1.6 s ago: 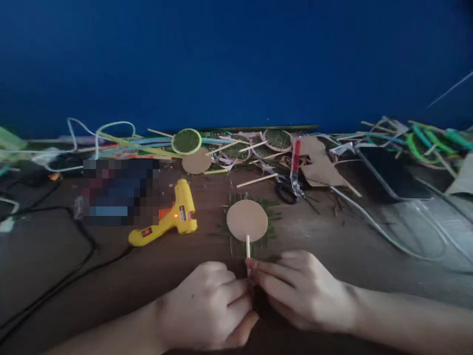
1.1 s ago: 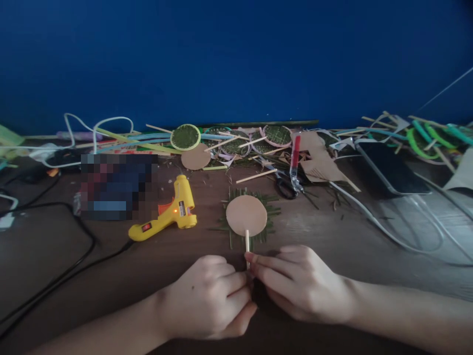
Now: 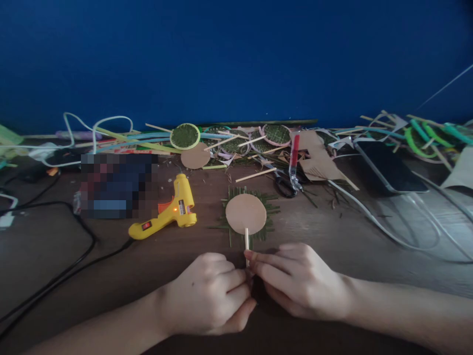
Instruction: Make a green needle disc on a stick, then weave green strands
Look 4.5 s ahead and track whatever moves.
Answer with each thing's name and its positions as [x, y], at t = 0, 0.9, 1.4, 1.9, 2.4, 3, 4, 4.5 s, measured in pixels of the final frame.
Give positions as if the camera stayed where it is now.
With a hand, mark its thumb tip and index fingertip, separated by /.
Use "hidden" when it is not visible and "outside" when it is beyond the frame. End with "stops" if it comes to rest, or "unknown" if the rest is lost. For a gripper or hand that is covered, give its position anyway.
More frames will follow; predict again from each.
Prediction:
right hand: [264, 277]/[257, 276] [263, 276]/[257, 277] [264, 275]/[258, 275] [264, 276]/[256, 275] [263, 275]/[256, 276] [263, 276]/[255, 277] [265, 263]/[250, 262] [262, 258]/[246, 260]

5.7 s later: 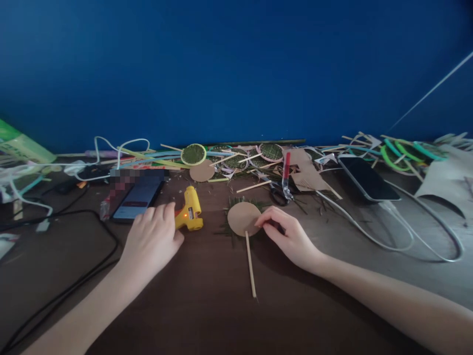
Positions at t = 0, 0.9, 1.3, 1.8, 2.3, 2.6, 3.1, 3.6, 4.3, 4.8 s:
yellow hot glue gun: [188, 212] [202, 206] [206, 213] [206, 214] [206, 214] [207, 213] [208, 212] [207, 193] [214, 197] [212, 195]
left hand: [173, 227]/[176, 207] [212, 220]/[209, 225] [215, 225]/[203, 237] [209, 229]/[196, 237] [213, 228]/[199, 238] [215, 227]/[200, 239] [215, 226]/[200, 238] [217, 207]/[216, 213] [221, 212]/[212, 224] [221, 211]/[208, 223]
right hand: [267, 224]/[258, 228] [276, 210]/[271, 208] [275, 212]/[272, 210] [275, 213]/[271, 211] stops

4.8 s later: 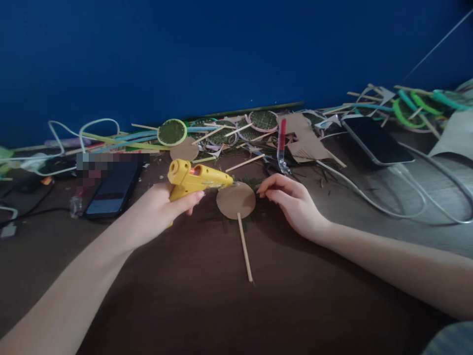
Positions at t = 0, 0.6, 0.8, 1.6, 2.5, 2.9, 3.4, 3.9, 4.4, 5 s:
yellow hot glue gun: [194, 178] [185, 176] [181, 176] [198, 178] [191, 178] [181, 176] [183, 176] [197, 178] [192, 178] [189, 179]
left hand: [202, 196]/[189, 212] [192, 195]/[179, 208] [189, 193]/[172, 210] [205, 195]/[206, 204] [198, 196]/[180, 214] [188, 195]/[167, 214] [191, 194]/[171, 212] [205, 197]/[193, 207] [200, 195]/[187, 206] [196, 197]/[179, 208]

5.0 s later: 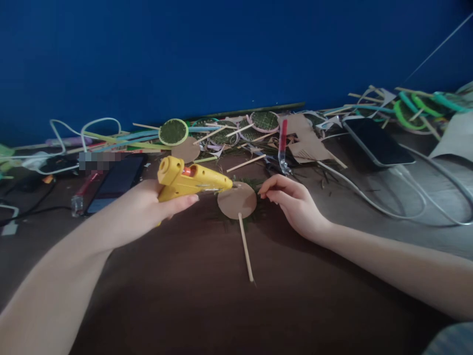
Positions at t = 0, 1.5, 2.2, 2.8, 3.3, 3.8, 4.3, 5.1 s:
yellow hot glue gun: [188, 178] [157, 209] [163, 217] [160, 220] stops
left hand: [196, 197]/[178, 208] [156, 226]/[146, 215] [153, 236]/[154, 216] [167, 243]/[183, 228] [207, 252]/[221, 252] [210, 250]/[221, 250] [219, 244]/[230, 218] [222, 240]/[234, 214]
right hand: [267, 194]/[263, 194] [262, 207]/[250, 209] [254, 257]/[243, 263] [251, 269]/[245, 269] [250, 271]/[248, 270] [246, 263]/[256, 269] [248, 264]/[250, 265] [246, 260]/[250, 263]

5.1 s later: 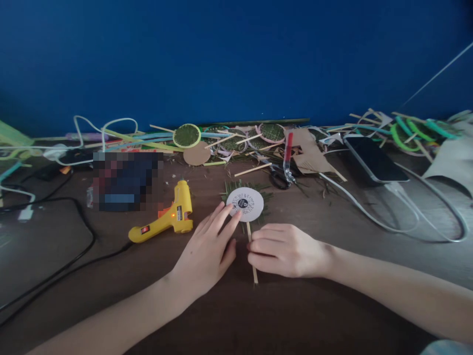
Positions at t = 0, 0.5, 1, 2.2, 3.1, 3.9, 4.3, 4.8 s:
left hand: [230, 238]/[242, 214] [230, 237]/[242, 215] [230, 236]/[243, 215] [238, 242]/[250, 218] [241, 244]/[249, 218] [247, 248]/[249, 219] [243, 240]/[248, 218] [248, 244]/[248, 218]
right hand: [253, 256]/[256, 260] [267, 218]/[250, 213] [257, 215]/[246, 210] [267, 214]/[246, 208] [255, 215]/[244, 198] stops

